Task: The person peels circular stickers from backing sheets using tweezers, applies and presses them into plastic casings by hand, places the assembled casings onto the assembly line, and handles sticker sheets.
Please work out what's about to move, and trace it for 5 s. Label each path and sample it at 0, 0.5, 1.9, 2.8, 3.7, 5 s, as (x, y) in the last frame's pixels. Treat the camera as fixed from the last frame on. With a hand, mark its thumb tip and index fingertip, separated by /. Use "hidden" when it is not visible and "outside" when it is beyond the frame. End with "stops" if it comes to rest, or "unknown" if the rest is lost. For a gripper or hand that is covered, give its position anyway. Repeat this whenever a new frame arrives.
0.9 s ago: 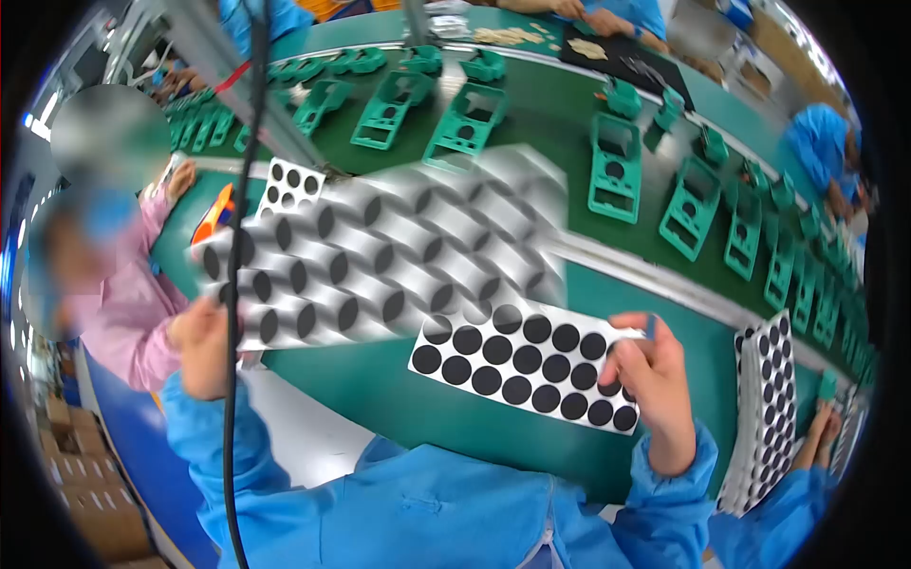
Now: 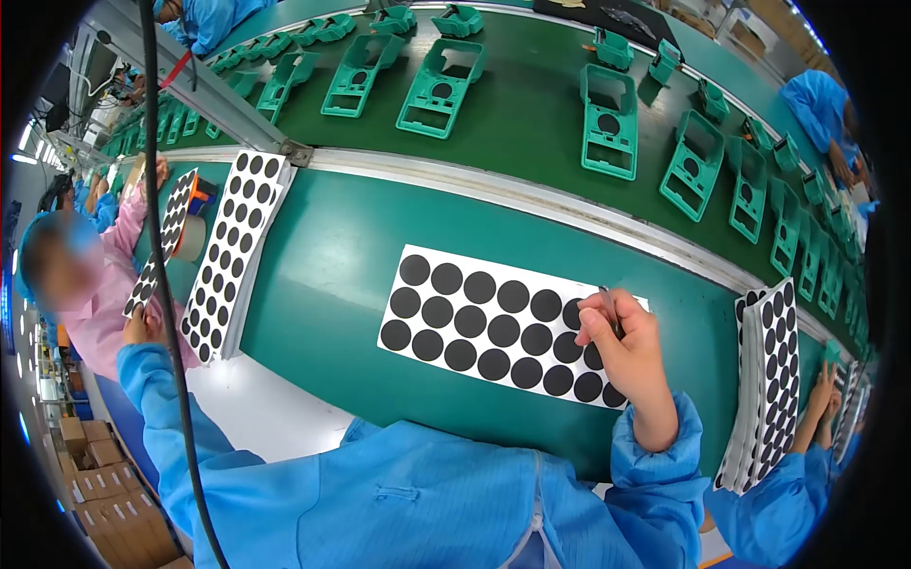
white sheet of black round stickers: (165, 239) (171, 224) hidden (130, 204) stops
white sheet of black round stickers: (232, 253) (232, 253) (232, 253) (195, 243) (215, 227) (220, 227)
metal tweezers: (611, 310) (603, 314) (577, 308) (560, 304) (539, 296) (521, 283)
left hand: (144, 305)/(141, 311) (159, 271)/(139, 256) (238, 238)/(219, 184) (180, 247)/(181, 202) (219, 232)/(211, 204) (244, 209)/(217, 153)
right hand: (588, 315)/(583, 313) (576, 318)/(578, 314) (552, 311)/(552, 311) (537, 304)/(539, 309) (521, 304)/(522, 302) (498, 290)/(500, 289)

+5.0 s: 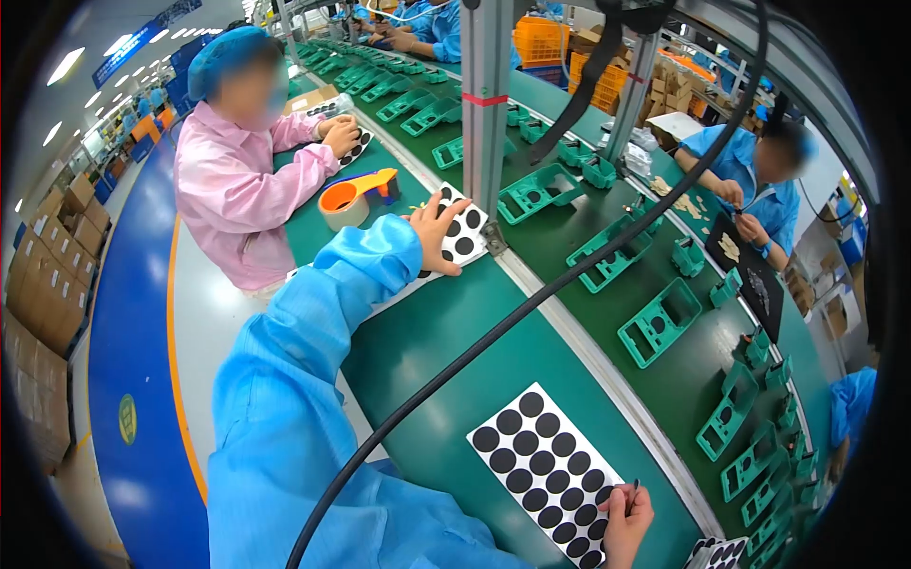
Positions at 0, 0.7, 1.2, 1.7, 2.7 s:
white sheet of black round stickers: (406, 256) (403, 261) (379, 243) (392, 252) (392, 252)
metal tweezers: (632, 496) (489, 226) (484, 247) hidden hidden
left hand: (452, 274)/(467, 203) (431, 216)/(433, 205) (469, 253)/(471, 212) (342, 181)/(345, 174) (381, 279)/(402, 255)
right hand: (617, 494)/(614, 492) (471, 226)/(485, 233) (484, 256)/(487, 251) (475, 244)/(481, 208) (527, 186)/(517, 202)

